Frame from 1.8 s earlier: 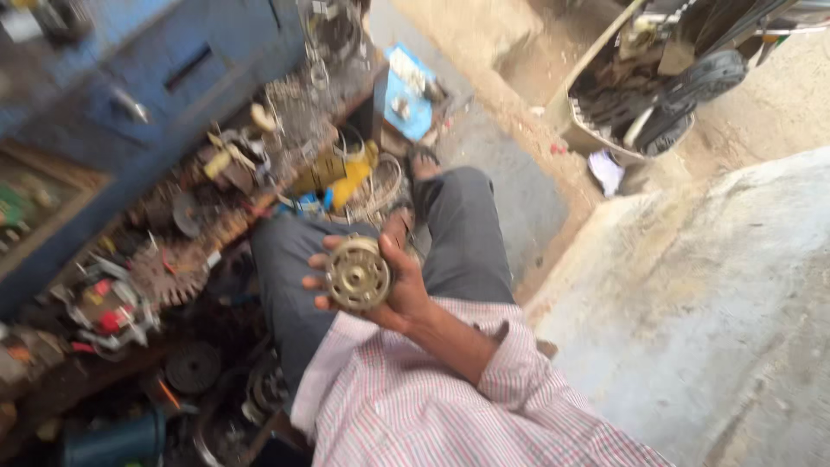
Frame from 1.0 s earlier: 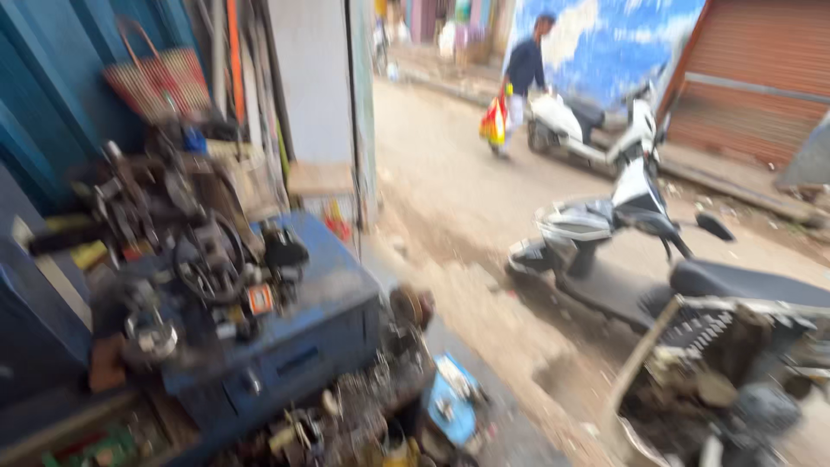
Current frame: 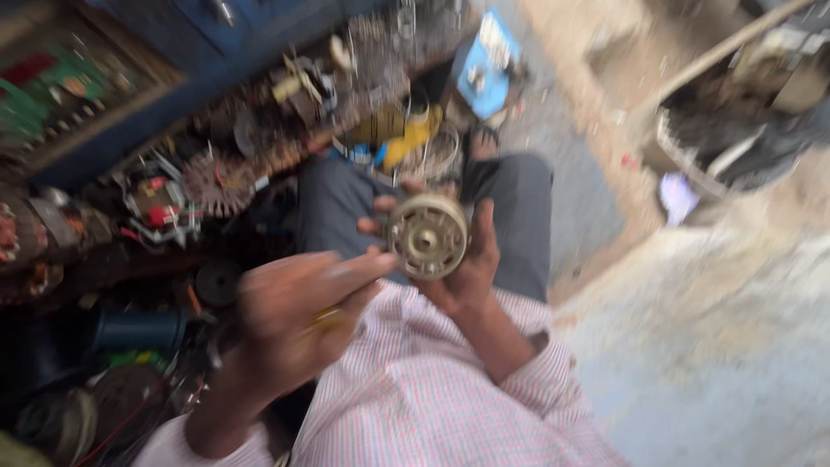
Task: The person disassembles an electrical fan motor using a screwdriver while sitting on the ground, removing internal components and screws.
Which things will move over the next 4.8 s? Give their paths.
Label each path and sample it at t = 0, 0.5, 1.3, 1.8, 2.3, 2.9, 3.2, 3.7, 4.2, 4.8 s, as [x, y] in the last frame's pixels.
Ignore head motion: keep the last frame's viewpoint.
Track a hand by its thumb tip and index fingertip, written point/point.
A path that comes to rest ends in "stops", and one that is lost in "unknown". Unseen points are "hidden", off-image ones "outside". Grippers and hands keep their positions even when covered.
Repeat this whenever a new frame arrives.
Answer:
yellow screwdriver: [324, 319] [410, 305] [361, 250] [350, 253] [347, 257] [357, 251] [358, 246] [351, 249] [325, 262] [263, 312]
left hand: [382, 282]/[385, 255] [421, 273]/[417, 255] [362, 271]/[348, 244] [351, 261]/[348, 245] [356, 264]/[335, 218] [358, 255]/[346, 235] [354, 247]/[338, 246] [357, 246]/[344, 211] [338, 270]/[323, 248] [258, 310]/[265, 285]
right hand: [494, 201]/[407, 184] [489, 200]/[406, 174] [489, 201]/[411, 186] [483, 210]/[410, 184] [472, 220]/[409, 191] [472, 221]/[412, 190] [472, 224]/[414, 187] [472, 225]/[416, 185] [474, 213]/[409, 185] [481, 209]/[400, 198]

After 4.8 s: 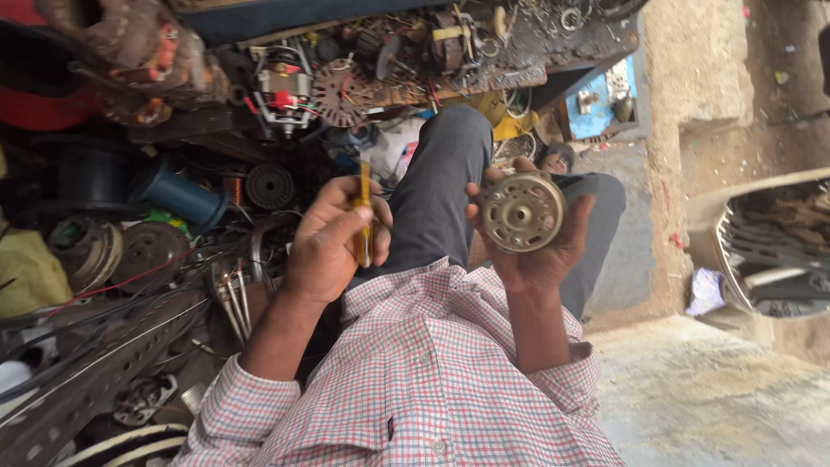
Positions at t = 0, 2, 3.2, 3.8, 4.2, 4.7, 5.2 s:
round brass-colored fan motor: [521, 211] [484, 193] [473, 204] [486, 202] [492, 200] [481, 192] [486, 200]
yellow screwdriver: [364, 214] hidden [243, 60] [308, 137] [340, 174] [372, 211] [409, 199]
left hand: [363, 210]/[374, 191] [279, 63]/[269, 57] [298, 78]/[285, 78] outside [440, 68]/[436, 64] [394, 215]/[394, 203] [414, 212]/[420, 189]
right hand: [594, 199]/[520, 162] [533, 171]/[478, 159] [519, 175]/[468, 169] [532, 178]/[486, 168] [538, 182]/[491, 170] [527, 168]/[479, 161] [536, 182]/[490, 166]

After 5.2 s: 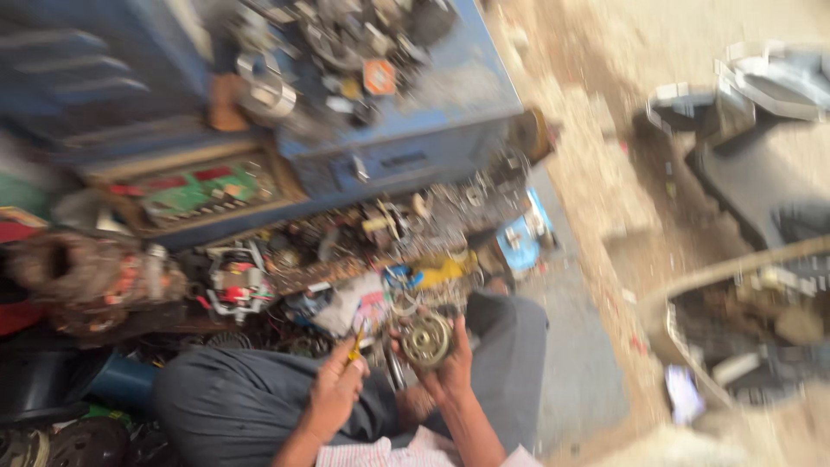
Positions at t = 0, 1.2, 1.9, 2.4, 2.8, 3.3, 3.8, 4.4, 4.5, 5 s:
round brass-colored fan motor: [424, 340] [415, 346] [416, 345] [414, 349] [412, 350] [405, 351] [407, 344] [414, 331] [417, 331] [419, 335]
yellow screwdriver: [354, 350] [364, 401] [372, 400] [374, 399] [383, 391] [376, 389] [378, 379] [369, 370] [376, 372] [372, 380]
left hand: [360, 362]/[364, 339] [363, 410]/[355, 394] [372, 409]/[365, 392] [376, 404]/[369, 384] [373, 397]/[371, 384] [370, 400]/[367, 390] [364, 394]/[366, 381] [372, 369]/[371, 356] [375, 377]/[372, 363] [381, 381]/[377, 365]
right hand: [463, 317]/[422, 308] [458, 319]/[400, 313] [461, 334]/[410, 309] [455, 337]/[408, 315] [449, 335]/[408, 317] [437, 346]/[403, 319] [439, 339]/[405, 312] [448, 321]/[414, 301] stops

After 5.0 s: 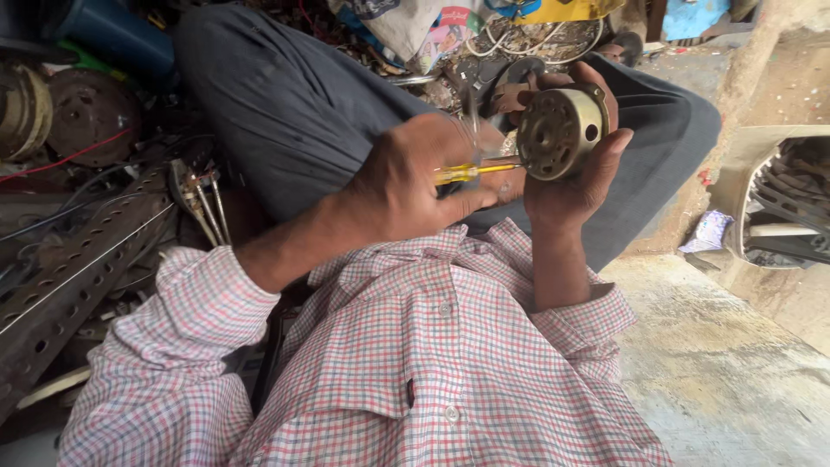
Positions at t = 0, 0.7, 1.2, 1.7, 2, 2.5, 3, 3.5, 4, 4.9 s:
round brass-colored fan motor: [562, 131] [563, 133] [557, 132] [551, 137] [553, 129] [537, 130] [537, 135] [539, 135] [540, 133] [544, 127]
yellow screwdriver: [469, 171] [508, 169] [469, 171] [477, 170] [481, 167] [470, 168] [472, 167] [489, 167] [497, 165] [486, 151]
left hand: [484, 178]/[484, 153] [490, 183]/[489, 159] [485, 180]/[473, 167] [478, 179]/[492, 158] [481, 171]/[487, 154] [469, 174]/[474, 156] [468, 180]/[465, 168] [464, 179]/[469, 161] [472, 187]/[479, 161] [466, 160]/[479, 134]
right hand: [631, 139]/[583, 78] [641, 137]/[581, 78] [633, 144]/[579, 78] [617, 151]/[574, 83] [624, 139]/[571, 79] [609, 139]/[559, 77] [598, 140]/[549, 87] [595, 138]/[554, 81] [606, 130]/[557, 77] [616, 124]/[565, 77]

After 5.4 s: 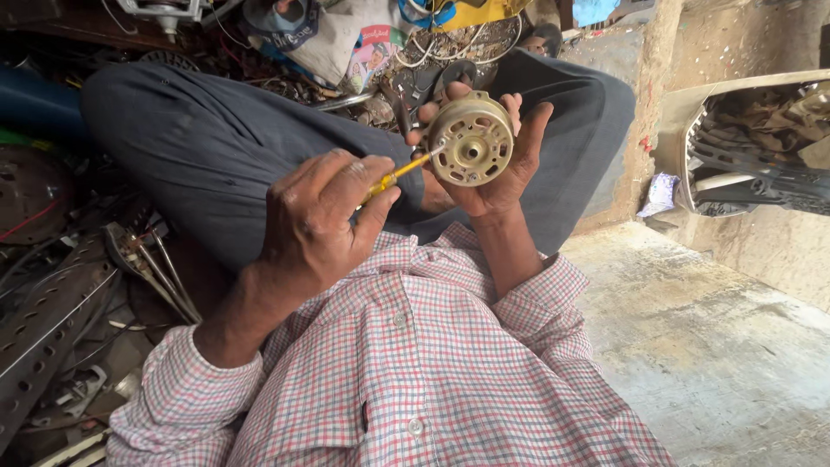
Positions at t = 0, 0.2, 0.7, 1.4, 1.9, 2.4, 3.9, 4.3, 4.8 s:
round brass-colored fan motor: [471, 140] [471, 141] [471, 142] [455, 149] [455, 148] [448, 150] [481, 137] [478, 132] [475, 128]
yellow screwdriver: [390, 179] [389, 171] [380, 171] [383, 164] [389, 153] [370, 162] [310, 53] [309, 56] [317, 84]
small white card: hidden hidden hidden [308, 2] hidden hidden outside outside [333, 35]
left hand: [391, 191]/[382, 160] [392, 184]/[382, 157] [388, 182]/[375, 155] [386, 166]/[380, 147] [381, 177]/[377, 151] [373, 157]/[366, 149] outside/[310, 7] [308, 3]/[306, 10] [326, 45]/[324, 50]
right hand: [554, 107]/[464, 92] [557, 113]/[455, 99] [555, 117]/[455, 99] [520, 130]/[449, 98] [514, 134]/[446, 98] [503, 143]/[440, 102] [539, 119]/[486, 87] [534, 112]/[482, 84] [531, 107]/[479, 82]

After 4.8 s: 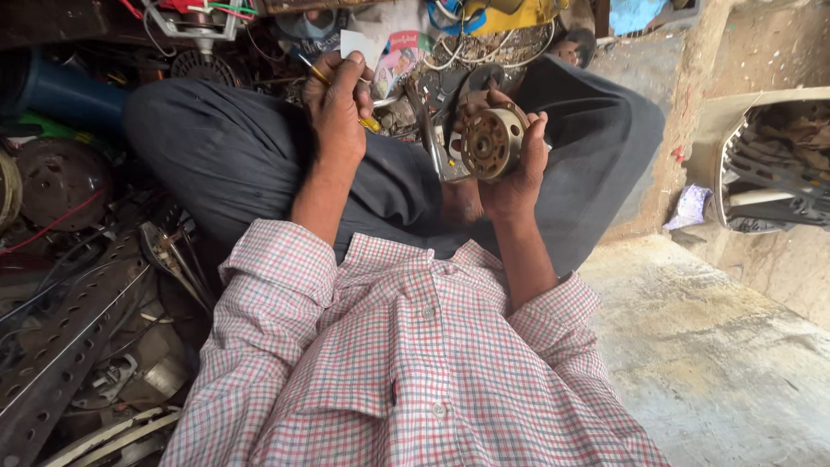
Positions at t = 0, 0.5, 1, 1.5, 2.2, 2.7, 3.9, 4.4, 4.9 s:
round brass-colored fan motor: [493, 141] [492, 146] [497, 139] [492, 148] [500, 144] [498, 147] [472, 152] [488, 138] [483, 141]
yellow screwdriver: [342, 96] [343, 106] [406, 142] [445, 173] [427, 168] [417, 166] [421, 157] [445, 186] [440, 186]
small white card: [359, 49] outside hidden hidden hidden hidden hidden hidden hidden
left hand: [352, 59]/[350, 64] [351, 56]/[351, 66] [424, 151]/[424, 132] [463, 172]/[465, 143] [431, 173]/[429, 154] [424, 173]/[421, 157] [411, 168]/[417, 146] [446, 198]/[452, 174] [440, 197]/[443, 176]
right hand: [549, 123]/[499, 97] [544, 125]/[495, 99] [576, 122]/[492, 89] [566, 131]/[520, 100] [578, 126]/[490, 97] [572, 130]/[486, 98] [512, 137]/[468, 108] [553, 114]/[481, 90] [548, 118]/[475, 95]

